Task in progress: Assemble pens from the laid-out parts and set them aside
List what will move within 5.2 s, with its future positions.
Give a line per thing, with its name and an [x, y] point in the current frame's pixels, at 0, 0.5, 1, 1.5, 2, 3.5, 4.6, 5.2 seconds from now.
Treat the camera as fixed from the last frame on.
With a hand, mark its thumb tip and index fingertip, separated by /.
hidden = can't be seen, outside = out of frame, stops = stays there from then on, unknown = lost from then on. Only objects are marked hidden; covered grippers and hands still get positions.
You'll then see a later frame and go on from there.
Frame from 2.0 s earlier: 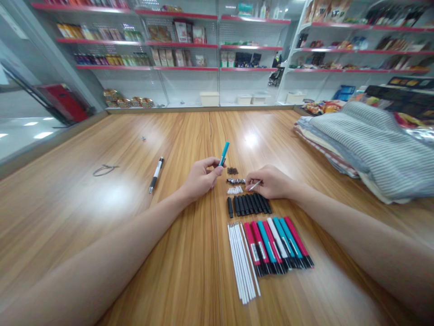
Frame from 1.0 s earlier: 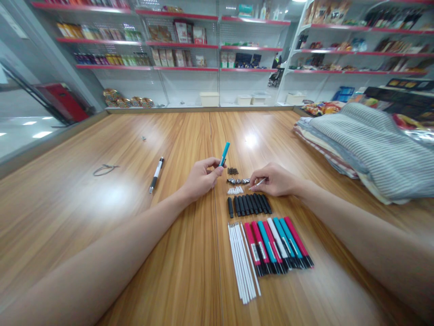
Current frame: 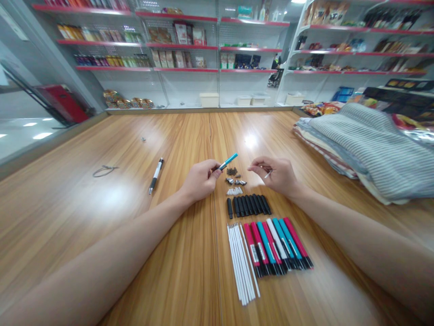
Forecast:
teal pen barrel: [227, 163] [227, 163] [230, 167] [231, 167] [232, 170] [233, 172] [231, 166] [227, 166]
white ink refill: [267, 176] [261, 174] [258, 175] [260, 173] [266, 174] [273, 165] [252, 159] [245, 163]
right hand: [252, 170]/[252, 168] [249, 171]/[245, 170] [247, 174]/[243, 172] [247, 171]/[246, 168] [251, 169]/[249, 166] [277, 150]/[266, 166] [262, 160]/[255, 153] [255, 162]/[250, 166]

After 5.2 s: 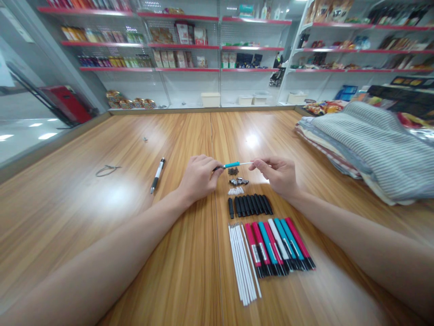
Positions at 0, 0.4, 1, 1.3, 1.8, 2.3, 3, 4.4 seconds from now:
teal pen barrel: [229, 166] [229, 173] [217, 172] [217, 172] [217, 173] [217, 172] [217, 172] hidden
white ink refill: [246, 163] [239, 171] [231, 164] [230, 163] [231, 164] [231, 163] [231, 164] [232, 175]
left hand: [222, 171]/[222, 171] [230, 178]/[235, 172] [226, 171]/[224, 176] [226, 170]/[224, 176] [226, 171]/[224, 176] [226, 171]/[225, 175] [226, 171]/[224, 176] [229, 179]/[225, 182]
right hand: [256, 162]/[252, 166] [248, 171]/[244, 172] [246, 174]/[237, 158] [246, 173]/[237, 159] [246, 174]/[236, 164] [246, 174]/[237, 166] [247, 172]/[241, 170] [249, 171]/[239, 168]

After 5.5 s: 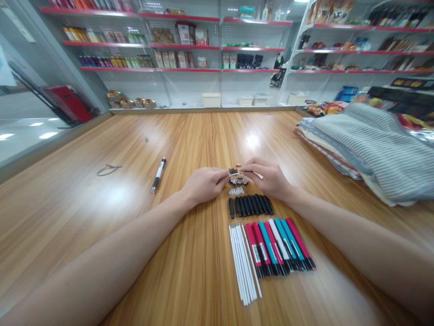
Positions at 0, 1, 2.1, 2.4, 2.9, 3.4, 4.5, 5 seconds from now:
silver pen tip cone: [238, 166] [238, 166] [238, 166] [238, 166] [237, 165] [243, 164] [246, 164] [244, 175]
right hand: [247, 174]/[239, 172] [246, 169]/[235, 165] [247, 170]/[235, 166] [250, 167]/[237, 162] [250, 173]/[237, 158] [249, 169]/[243, 161] [249, 174]/[245, 166] [244, 176]/[244, 177]

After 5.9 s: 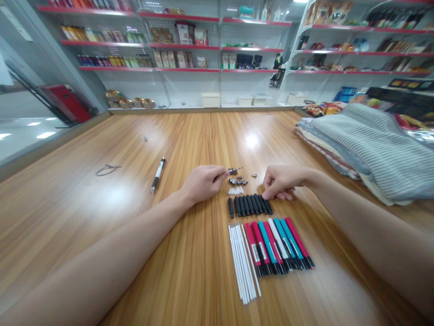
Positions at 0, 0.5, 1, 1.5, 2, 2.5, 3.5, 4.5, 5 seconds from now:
black pen grip: [267, 205] [274, 205] [270, 201] [271, 192] [251, 166] [249, 166] [238, 175] [237, 180] [240, 178]
left hand: [227, 176]/[223, 182] [228, 177]/[225, 182] [228, 178]/[227, 182] [228, 178]/[227, 181] [228, 178]/[227, 181] [228, 178]/[226, 182] [232, 181]/[232, 176] [237, 185]/[236, 179] [236, 185]/[231, 181]
right hand: [266, 198]/[276, 198] [266, 199]/[275, 197] [269, 194]/[269, 196] [269, 185]/[270, 186] [258, 161]/[264, 168] [256, 161]/[256, 166] [247, 178]/[243, 171] [246, 182]/[252, 188] [244, 184]/[246, 185]

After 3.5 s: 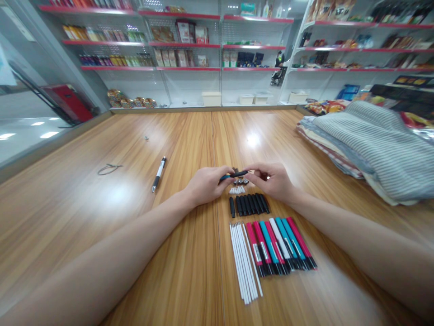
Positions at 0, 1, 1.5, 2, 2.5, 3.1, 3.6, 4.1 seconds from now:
black pen grip: [239, 174] [239, 179] [241, 177] [238, 179] [240, 180] [237, 182] [241, 182] [237, 183]
left hand: [233, 180]/[233, 175] [238, 185]/[237, 178] [237, 184]/[232, 180] [238, 185]/[226, 184] stops
right hand: [248, 177]/[244, 171] [247, 181]/[253, 187] [246, 183]/[247, 185] [244, 184]/[247, 184] [244, 185]/[246, 183] [243, 185]/[249, 188] [243, 187]/[244, 184] [243, 186]/[248, 188]

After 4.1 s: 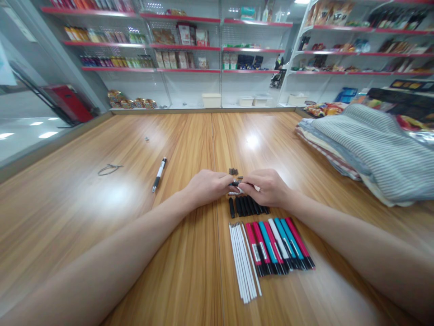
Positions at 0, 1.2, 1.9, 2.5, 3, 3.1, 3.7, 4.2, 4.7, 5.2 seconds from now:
black pen grip: [237, 184] [236, 184] [240, 178] [239, 176] [236, 172] [235, 170] stops
left hand: [237, 188]/[226, 186] [238, 189]/[225, 186] [229, 183]/[229, 183] [229, 180]/[227, 181] [233, 176]/[231, 174] [232, 175]/[228, 176] [229, 172]/[224, 175] stops
right hand: [243, 187]/[247, 189] [242, 186]/[250, 190] [243, 182]/[248, 184] [251, 172]/[255, 184] [254, 165]/[257, 172] [252, 171]/[257, 173] [253, 174]/[255, 176] stops

